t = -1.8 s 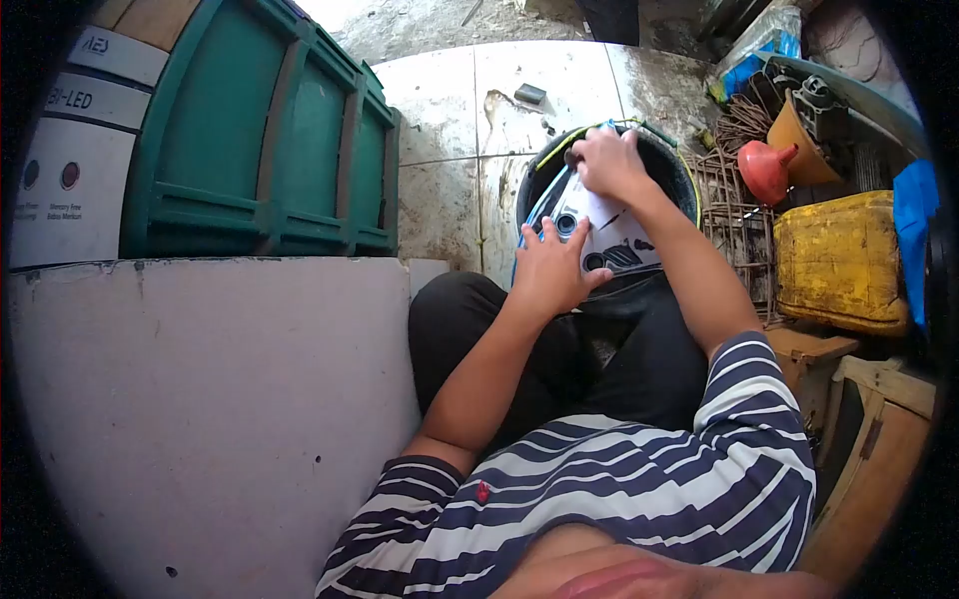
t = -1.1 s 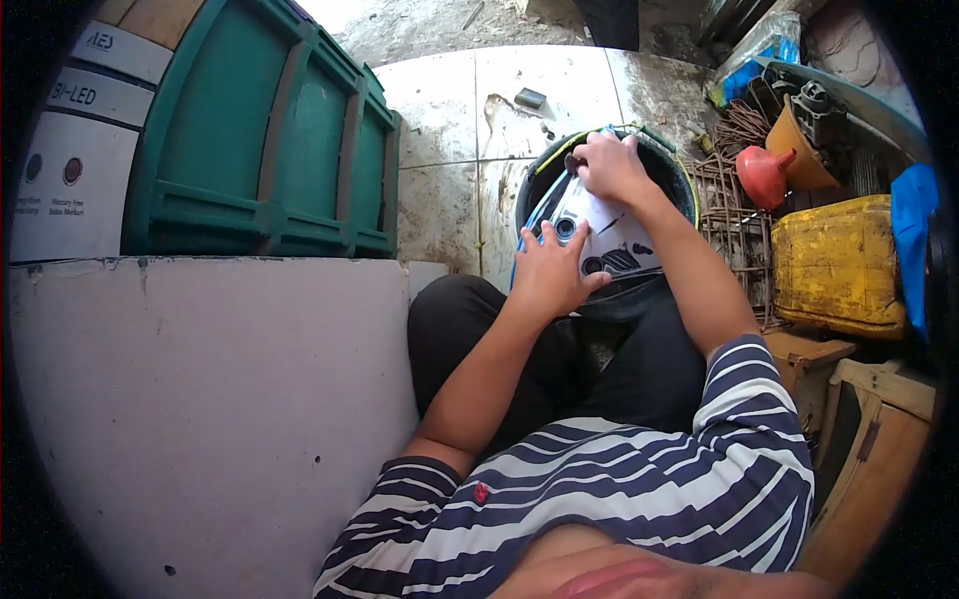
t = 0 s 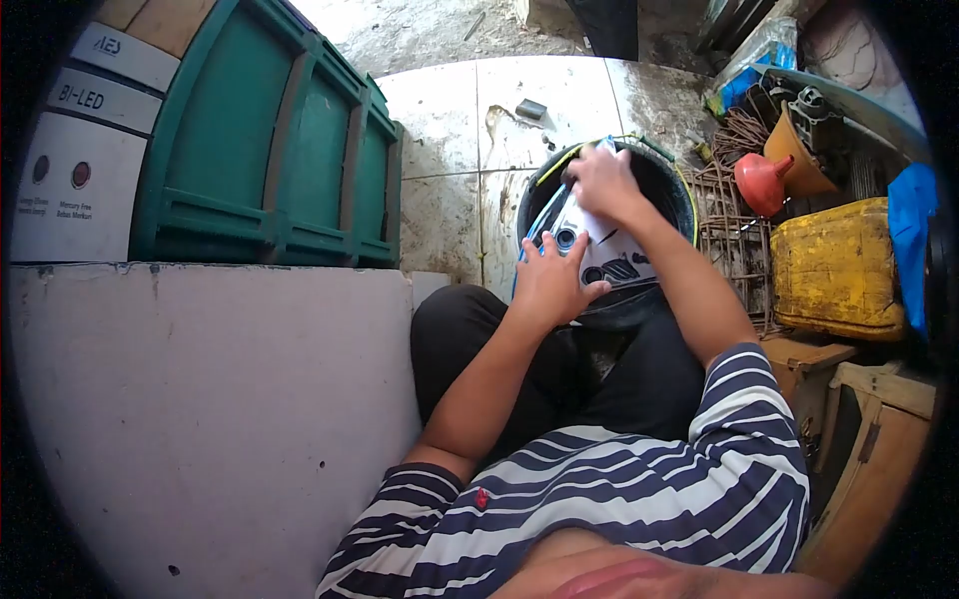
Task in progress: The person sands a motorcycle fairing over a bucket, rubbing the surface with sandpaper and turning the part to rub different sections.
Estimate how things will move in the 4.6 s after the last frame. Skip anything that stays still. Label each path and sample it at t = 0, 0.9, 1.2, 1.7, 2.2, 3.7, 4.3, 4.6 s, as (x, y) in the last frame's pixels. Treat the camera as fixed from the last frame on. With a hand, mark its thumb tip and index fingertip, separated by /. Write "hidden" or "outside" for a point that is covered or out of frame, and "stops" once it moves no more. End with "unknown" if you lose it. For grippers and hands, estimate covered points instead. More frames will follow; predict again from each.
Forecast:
small dark piece of sandpaper: (569, 177) (567, 184) (571, 186) (586, 158) (572, 180) (578, 170) (568, 178) (559, 193)
right hand: (576, 192)/(573, 180) (582, 192)/(571, 188) (586, 182)/(577, 180) (593, 162)/(592, 162) (582, 178)/(586, 180) (588, 177)/(584, 173) (578, 185)/(572, 176) (567, 197)/(565, 189)

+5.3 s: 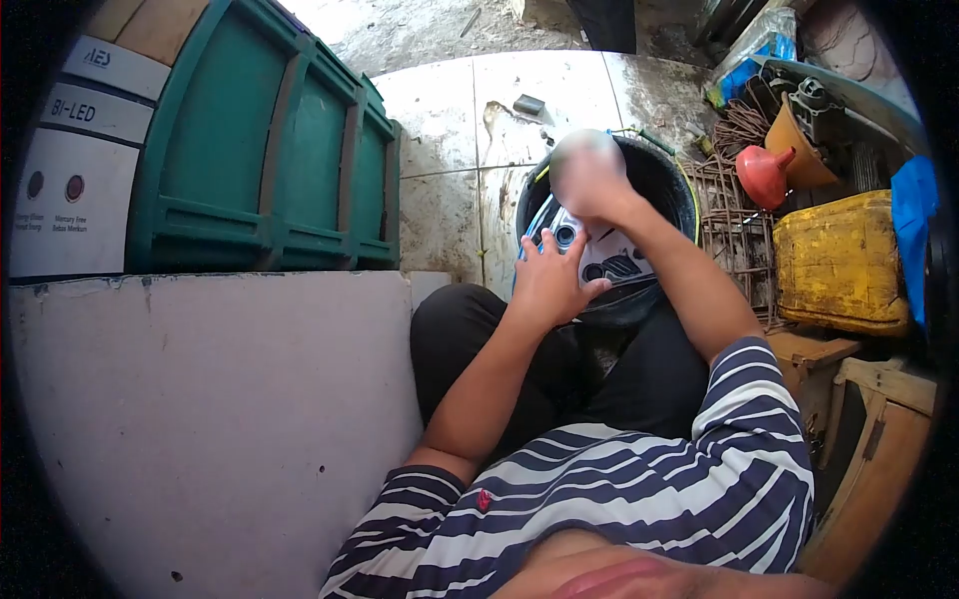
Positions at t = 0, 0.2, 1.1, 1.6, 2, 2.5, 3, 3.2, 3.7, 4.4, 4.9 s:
right hand: (568, 198)/(561, 189) (580, 182)/(574, 171) (585, 175)/(576, 166) (573, 193)/(564, 190) (578, 180)/(571, 176) (580, 180)/(574, 178) (585, 169)/(581, 167) (579, 192)/(569, 191) (588, 168)/(579, 167) (589, 168)/(579, 166) (574, 194)/(568, 192)

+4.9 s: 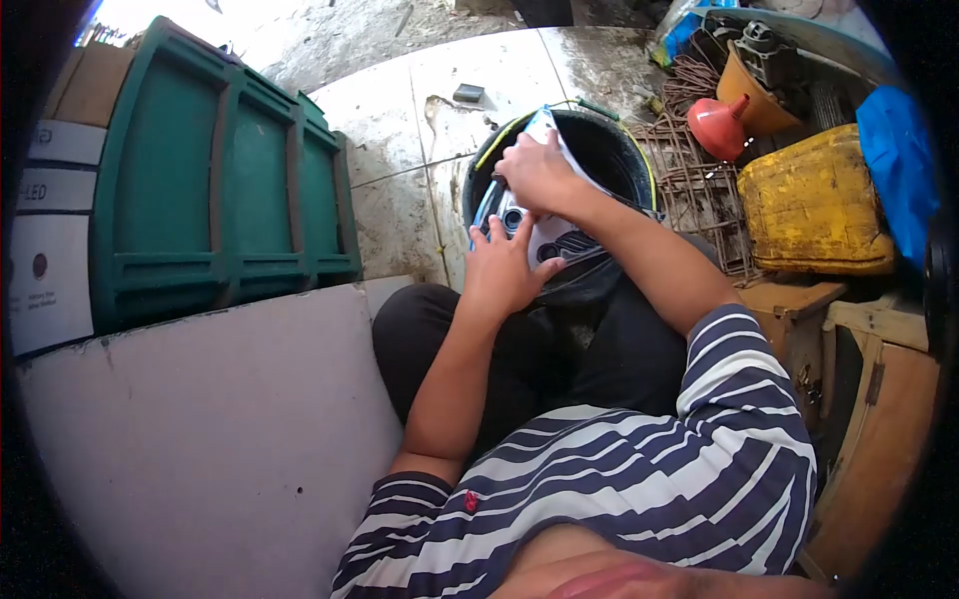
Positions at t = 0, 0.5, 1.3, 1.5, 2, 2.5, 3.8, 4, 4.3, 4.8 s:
small dark piece of sandpaper: (501, 177) (515, 147) (505, 169) (521, 136) (509, 156) (518, 142) (508, 163) (518, 145) (523, 136) (510, 161)
right hand: (516, 176)/(511, 175) (524, 157)/(515, 153) (520, 175)/(513, 169) (533, 137)/(520, 133) (523, 156)/(515, 153) (532, 143)/(521, 141) (526, 166)/(511, 162) (529, 153)/(518, 146) (532, 148)/(519, 139) (526, 164)/(512, 156)

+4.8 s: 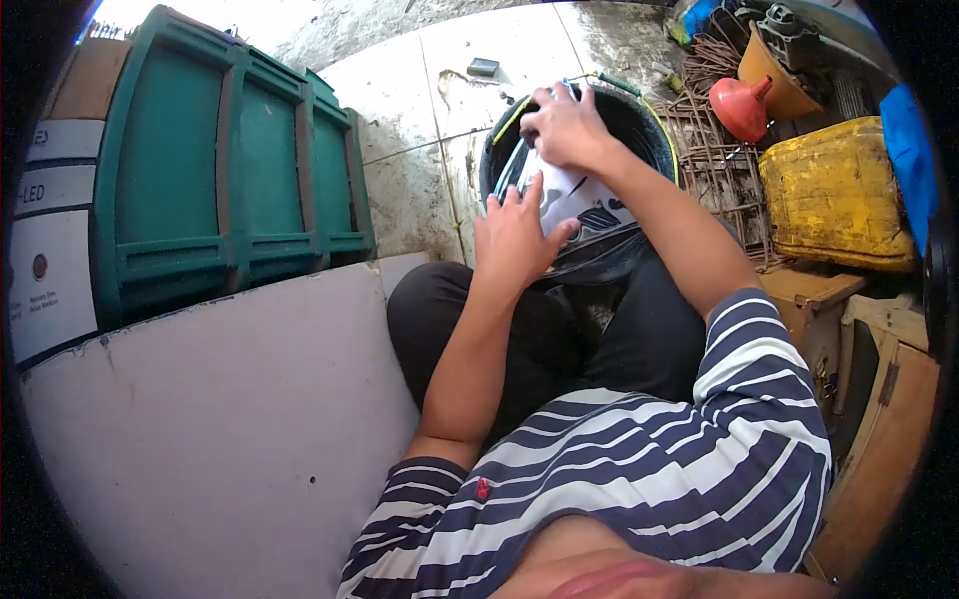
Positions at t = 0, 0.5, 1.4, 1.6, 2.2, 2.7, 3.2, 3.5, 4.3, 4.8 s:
small dark piece of sandpaper: (529, 135) (546, 111) (544, 102) (523, 129) (532, 137) (547, 109) (533, 135) (536, 134) (540, 133) (552, 106)
left hand: (570, 225)/(532, 177) (565, 207)/(508, 158) (576, 203)/(514, 154) (575, 203)/(516, 154) (576, 212)/(526, 154) (582, 227)/(540, 159) (559, 231)/(543, 162) (560, 228)/(545, 161) (566, 241)/(532, 181) (579, 234)/(536, 178)
right hand: (545, 138)/(530, 130) (557, 115)/(541, 105) (553, 110)/(545, 101) (542, 131)/(531, 128) (548, 136)/(533, 133) (554, 115)/(544, 109) (548, 136)/(535, 132) (548, 134)/(538, 132) (552, 129)/(542, 129) (565, 105)/(551, 105)

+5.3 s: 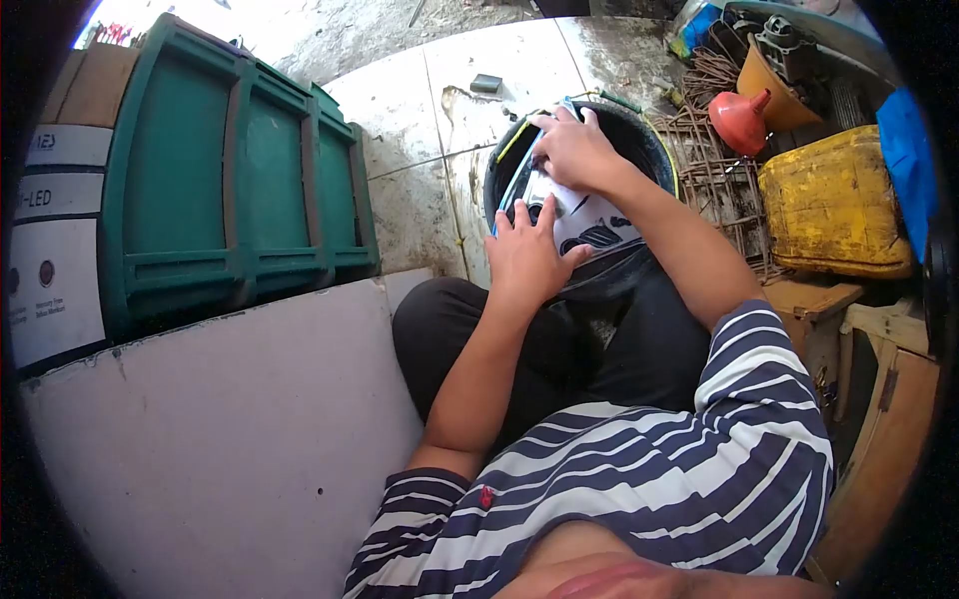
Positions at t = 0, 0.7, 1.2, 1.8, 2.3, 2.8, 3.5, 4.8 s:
small dark piece of sandpaper: (538, 160) (534, 155) (558, 125) (551, 128) (544, 137) (538, 145) (522, 167) (534, 146)
left hand: (586, 249)/(546, 195) (587, 252)/(548, 198) (586, 253)/(548, 198) (586, 255)/(548, 199) (587, 254)/(551, 198) (579, 268)/(554, 198) (568, 250)/(552, 202) (579, 257)/(548, 204)
right hand: (550, 165)/(540, 161) (545, 151)/(544, 153) (565, 129)/(562, 129) (561, 137)/(552, 132) (553, 164)/(541, 154) (546, 156)/(537, 139) (532, 171)/(528, 159) (543, 150)/(539, 146)

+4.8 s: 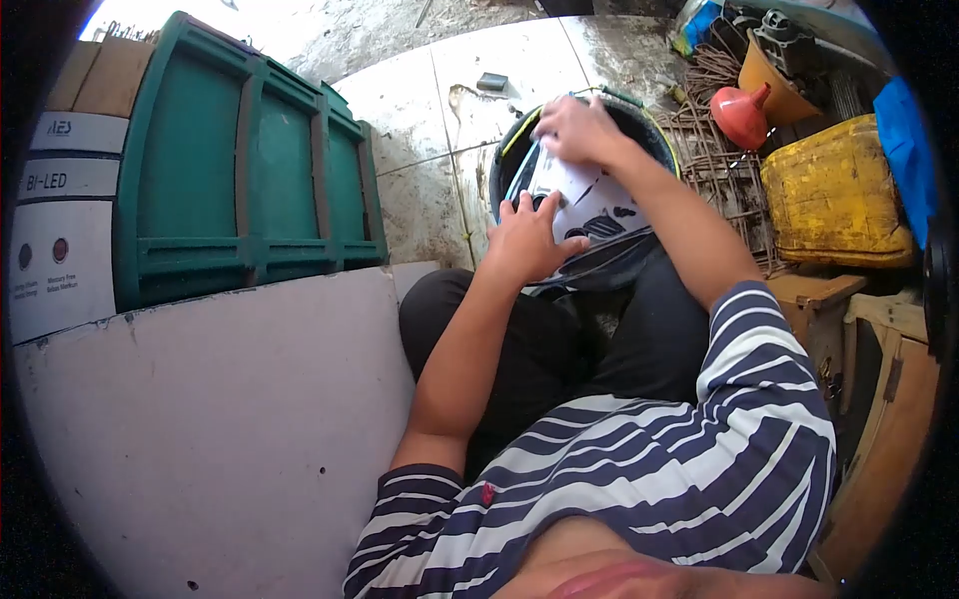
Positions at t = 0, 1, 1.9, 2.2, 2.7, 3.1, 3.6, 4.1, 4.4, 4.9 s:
small dark piece of sandpaper: (538, 139) (550, 124) (549, 118) (541, 138) (539, 139) (524, 173) (546, 125) (525, 170) (524, 166) (549, 121)
right hand: (547, 144)/(543, 140) (557, 137)/(546, 132) (556, 128)/(548, 120) (550, 142)/(540, 136) (557, 144)/(541, 139) (541, 173)/(522, 171) (562, 131)/(541, 130) (547, 166)/(528, 165) (541, 171)/(528, 167) (558, 131)/(548, 121)

